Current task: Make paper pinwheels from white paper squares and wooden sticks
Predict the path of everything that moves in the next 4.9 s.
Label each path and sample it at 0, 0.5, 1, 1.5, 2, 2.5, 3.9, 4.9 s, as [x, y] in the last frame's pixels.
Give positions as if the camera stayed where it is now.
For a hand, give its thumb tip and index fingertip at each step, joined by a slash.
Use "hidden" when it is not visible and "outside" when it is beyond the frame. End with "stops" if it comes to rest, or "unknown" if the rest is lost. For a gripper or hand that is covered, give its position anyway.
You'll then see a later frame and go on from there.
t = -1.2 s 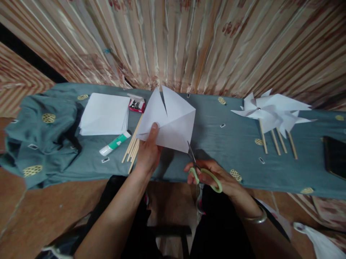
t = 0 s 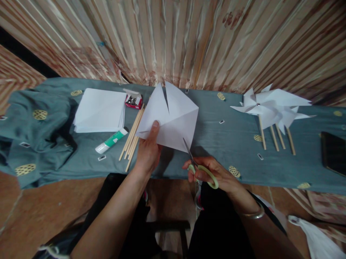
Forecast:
white paper square with diagonal slits: [170, 119] [167, 119] [167, 118] [167, 119] [171, 122] [175, 124] [177, 126] [177, 126]
left hand: [157, 120]/[154, 115] [156, 120]/[152, 113] [155, 119]/[153, 113] [154, 121]/[152, 114] [161, 122]/[157, 118] [164, 124]/[159, 118] stops
right hand: [193, 174]/[184, 170] [190, 176]/[183, 169] [186, 176]/[185, 168] [186, 176]/[183, 169] [186, 174]/[184, 167] [186, 173]/[183, 165] [185, 175]/[183, 166] [186, 170]/[182, 166]

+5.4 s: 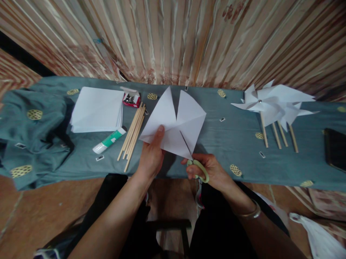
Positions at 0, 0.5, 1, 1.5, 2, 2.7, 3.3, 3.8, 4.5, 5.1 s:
white paper square with diagonal slits: [176, 124] [165, 120] [191, 151] [199, 131] [193, 131] [170, 117] [172, 119] [172, 120] [172, 118] [169, 119]
green-handled scissors: [193, 160] [216, 154] [226, 139] [234, 131] [227, 133] [205, 152] [196, 161] stops
left hand: [165, 125]/[158, 117] [152, 118]/[150, 112] [184, 143]/[181, 140] [199, 151]/[194, 136] [185, 137]/[187, 133] [170, 124]/[166, 118] [173, 126]/[166, 113] [173, 126]/[167, 114] [175, 129]/[170, 123] [172, 130]/[168, 125]
right hand: [186, 168]/[182, 166] [215, 161]/[204, 160] [208, 148]/[211, 139] [213, 133]/[217, 129] [209, 133]/[212, 129] [196, 159]/[191, 156] [188, 174]/[188, 170] [188, 173]/[186, 169] [188, 174]/[188, 170] [187, 178]/[187, 169]

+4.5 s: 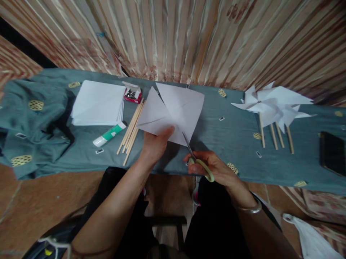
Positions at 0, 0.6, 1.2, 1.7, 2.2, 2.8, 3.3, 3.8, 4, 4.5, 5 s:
white paper square with diagonal slits: [172, 114] [170, 115] [172, 118] [173, 118] [175, 120] [177, 122] stops

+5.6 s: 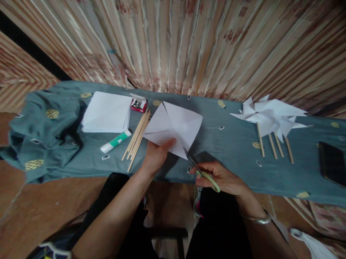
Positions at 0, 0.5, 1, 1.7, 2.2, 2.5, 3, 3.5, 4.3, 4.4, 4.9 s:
white paper square with diagonal slits: [173, 128] [175, 140] [181, 146] [190, 147] stops
green-handled scissors: [200, 171] [230, 145] stops
green and white glue stick: [117, 141] [117, 141] [117, 141] [117, 141] [117, 141] [117, 141] [117, 141] [117, 141] [200, 163] [204, 162] [220, 146]
white glue stick cap: [105, 149] [105, 149] [105, 149] [105, 149] [105, 149] [105, 149] hidden hidden [184, 168] [186, 168] [188, 163]
left hand: [176, 138]/[171, 129] [176, 147]/[171, 138] [180, 151]/[178, 144] [172, 148]/[173, 132] [169, 147]/[175, 139] [150, 135]/[154, 127] [117, 129]/[120, 120] [117, 145]/[117, 139] [197, 166]/[198, 167] [201, 169]/[201, 167] [199, 165]/[199, 161]
right hand: [193, 186]/[192, 178] [226, 150]/[236, 141] [210, 144]/[208, 139] [213, 141]/[217, 133] [184, 151]/[185, 138] [183, 149]/[184, 139] [182, 146]/[185, 139] [186, 145]/[188, 136] [194, 169]/[189, 162] [198, 168]/[193, 161] [217, 143]/[210, 150]

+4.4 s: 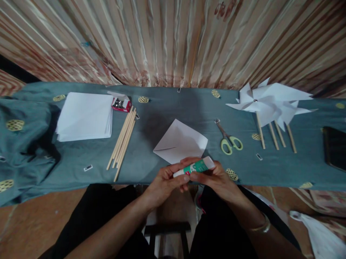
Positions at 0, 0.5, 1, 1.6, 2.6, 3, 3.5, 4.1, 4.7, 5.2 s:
green and white glue stick: [196, 167] [214, 145] [203, 141] [192, 139] [188, 141] [190, 142] [192, 142] [193, 139] [192, 137] [200, 140]
white glue stick cap: [178, 174] [180, 166] hidden hidden hidden hidden hidden hidden hidden [170, 157]
left hand: [193, 176]/[195, 170] [193, 169]/[192, 164] [176, 162]/[183, 155] [178, 161]/[182, 156] [177, 160]/[181, 156] [177, 160]/[181, 157] [177, 161]/[182, 156] [176, 161]/[181, 157] [176, 162]/[181, 158] [180, 160]/[178, 139]
right hand: [190, 175]/[184, 166] [211, 143]/[204, 150] [193, 143]/[194, 140] [183, 145]/[186, 140] [180, 147]/[183, 144] [181, 148]/[184, 145] [183, 148]/[185, 143] [184, 145]/[187, 143] [185, 141]/[185, 141] [200, 137]/[191, 140]

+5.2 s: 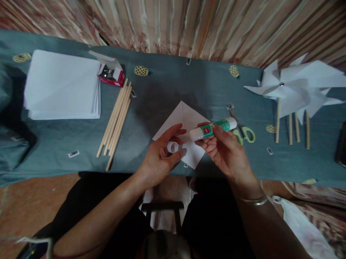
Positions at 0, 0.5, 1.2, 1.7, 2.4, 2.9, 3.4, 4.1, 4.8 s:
green and white glue stick: [214, 129] [199, 139] [175, 137] [143, 120] stops
white glue stick cap: [173, 147] [176, 148] [159, 148] [143, 138] [125, 128] stops
left hand: [184, 151]/[183, 126] [186, 156]/[186, 129] [172, 147]/[174, 131] [151, 138]/[148, 115] [185, 157]/[185, 155] [182, 146]/[181, 151] [183, 144]/[180, 149] stops
right hand: [213, 125]/[200, 128] [190, 144]/[187, 143] [184, 150]/[184, 135] [201, 166]/[195, 152] [197, 158]/[192, 152] [194, 149]/[186, 141] [191, 150]/[185, 142] [191, 148]/[184, 140] [190, 146]/[185, 137]

